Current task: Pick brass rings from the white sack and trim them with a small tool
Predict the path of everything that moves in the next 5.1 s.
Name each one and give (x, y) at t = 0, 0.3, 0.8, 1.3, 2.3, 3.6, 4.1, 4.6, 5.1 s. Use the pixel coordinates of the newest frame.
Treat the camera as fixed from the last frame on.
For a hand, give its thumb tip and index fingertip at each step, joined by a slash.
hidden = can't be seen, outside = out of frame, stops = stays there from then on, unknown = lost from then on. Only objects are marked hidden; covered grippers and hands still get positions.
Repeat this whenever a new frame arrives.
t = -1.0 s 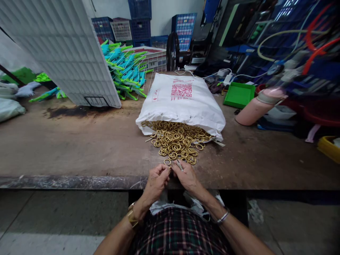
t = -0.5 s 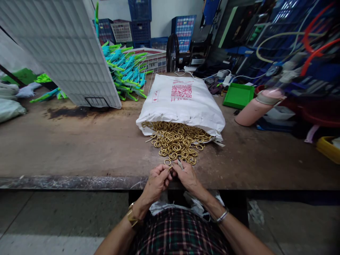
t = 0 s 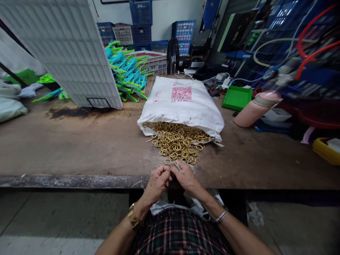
small trimming knife: (178, 167) (179, 167) (179, 167) (174, 173) (168, 164) (181, 163) (183, 165) (173, 175) (168, 175)
brass ring: (168, 161) (168, 161) (168, 161) (168, 161) hidden (174, 170) (175, 171) (169, 174) (164, 176)
left hand: (172, 169)/(171, 175) (172, 172)/(171, 175) (171, 170)/(170, 176) (167, 169)/(167, 175) (156, 173)/(159, 172) (176, 169)/(178, 175) (178, 171)/(175, 178) (168, 170)/(167, 176) (163, 173)/(163, 179)
right hand: (171, 165)/(173, 171) (172, 165)/(173, 172) (172, 165)/(172, 172) (175, 176)/(171, 177) (170, 165)/(169, 162) (175, 165)/(177, 174) (177, 167)/(178, 172) (174, 177)/(170, 180) (173, 179)/(166, 177)

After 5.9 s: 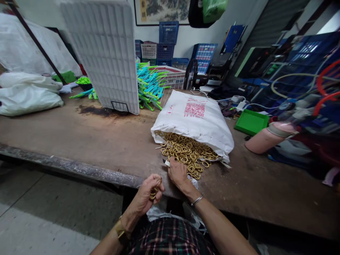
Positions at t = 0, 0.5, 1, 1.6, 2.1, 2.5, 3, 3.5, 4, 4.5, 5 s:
small trimming knife: (167, 163) (179, 164) (186, 172) (185, 178) (183, 182) (176, 185) (171, 170) (168, 168) (183, 177) (182, 178) (179, 179)
bunch of brass rings: (154, 193) (157, 186) hidden hidden (170, 200) (168, 201) (166, 202) (157, 199) hidden hidden hidden
brass ring: hidden hidden (175, 172) (178, 181) (177, 181) (175, 183) (172, 188) hidden hidden hidden hidden
left hand: (160, 179)/(161, 180) (165, 175)/(163, 176) (174, 172)/(174, 176) (179, 181)/(178, 187) (177, 182)/(175, 186) (177, 182)/(173, 188) (172, 185)/(172, 194) (164, 184)/(164, 185) (171, 179)/(171, 177) (171, 179)/(170, 184) (170, 181)/(169, 184)
right hand: (171, 166)/(171, 163) (176, 163)/(174, 165) (178, 171)/(178, 179) (179, 177)/(179, 183) (180, 181)/(176, 183) (178, 188)/(172, 185) (175, 174)/(172, 169) (175, 170)/(172, 168) (175, 178)/(177, 184) (174, 177)/(175, 183) (172, 178)/(174, 184)

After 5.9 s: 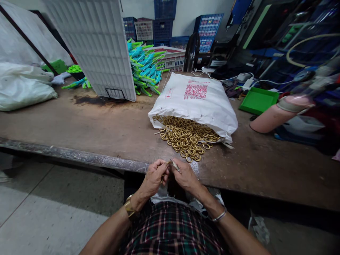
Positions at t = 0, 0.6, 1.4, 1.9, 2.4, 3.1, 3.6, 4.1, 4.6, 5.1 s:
small trimming knife: (175, 165) (171, 168) (160, 139) (160, 142) (161, 144) (181, 147) (186, 157) (187, 164) (187, 165) (185, 170)
bunch of brass rings: (162, 180) (157, 179) (150, 177) (150, 178) (154, 178) (158, 160) hidden hidden hidden (168, 185)
brass ring: hidden hidden hidden hidden hidden (172, 153) (177, 166) (175, 168) stops
left hand: (168, 164)/(167, 169) (166, 164)/(165, 171) (155, 164)/(156, 166) (157, 163)/(156, 169) (162, 165)/(159, 168) (165, 157)/(167, 154) (171, 167)/(177, 161) (174, 169)/(177, 170) (180, 169)/(179, 175) (177, 168)/(174, 173)
right hand: (172, 166)/(171, 170) (174, 171)/(168, 168) (165, 139)/(164, 138) (167, 142)/(163, 138) (167, 145)/(164, 142) (175, 148)/(174, 153) (178, 165)/(178, 168) (179, 163)/(180, 169) (179, 166)/(181, 169) (181, 169)/(178, 172)

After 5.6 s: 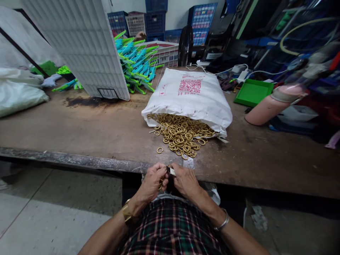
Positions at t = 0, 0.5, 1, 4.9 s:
small trimming knife: (172, 171) (165, 160) (158, 150) (170, 155)
bunch of brass rings: (160, 185) (152, 200) hidden hidden
brass ring: (168, 169) (164, 187) hidden hidden
left hand: (168, 167)/(166, 172) (165, 186)/(161, 191) (171, 181)/(172, 180) unknown
right hand: (176, 174)/(171, 171) (171, 164)/(166, 159) (159, 152)/(161, 148) (168, 155)/(168, 154)

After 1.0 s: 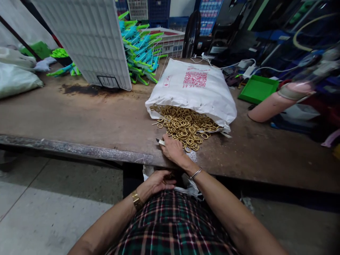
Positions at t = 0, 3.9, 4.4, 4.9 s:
small trimming knife: (161, 142) (174, 147) stops
right hand: (162, 144)/(163, 140) (172, 147)/(171, 146) stops

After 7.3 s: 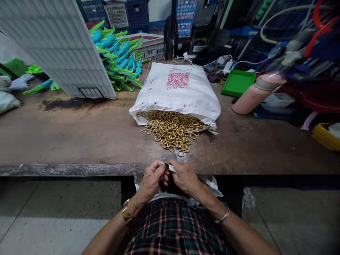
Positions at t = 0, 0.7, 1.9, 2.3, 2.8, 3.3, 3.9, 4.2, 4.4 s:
small trimming knife: (172, 168) (170, 168) (181, 156) (179, 156) (177, 156) (173, 163) (182, 154) (187, 146) (186, 146)
brass ring: (166, 166) (165, 167) hidden hidden hidden hidden hidden (161, 179) (161, 178)
brass ring: hidden hidden (171, 158) (169, 159) (169, 162) (168, 162) (174, 169) (167, 167) (167, 168)
left hand: (165, 165)/(165, 170) (166, 168)/(166, 174) (173, 160)/(173, 157) (170, 161)/(172, 165) (168, 161)/(168, 167) (168, 160)/(167, 167) (172, 170)/(172, 178) (168, 163)/(168, 168) (168, 166)/(169, 164)
right hand: (174, 171)/(169, 170) (173, 171)/(169, 170) (173, 157)/(176, 163) (170, 156)/(174, 164) (170, 157)/(172, 161) (175, 167)/(169, 166) (185, 158)/(181, 154) (186, 146)/(187, 144) (187, 147)/(186, 145)

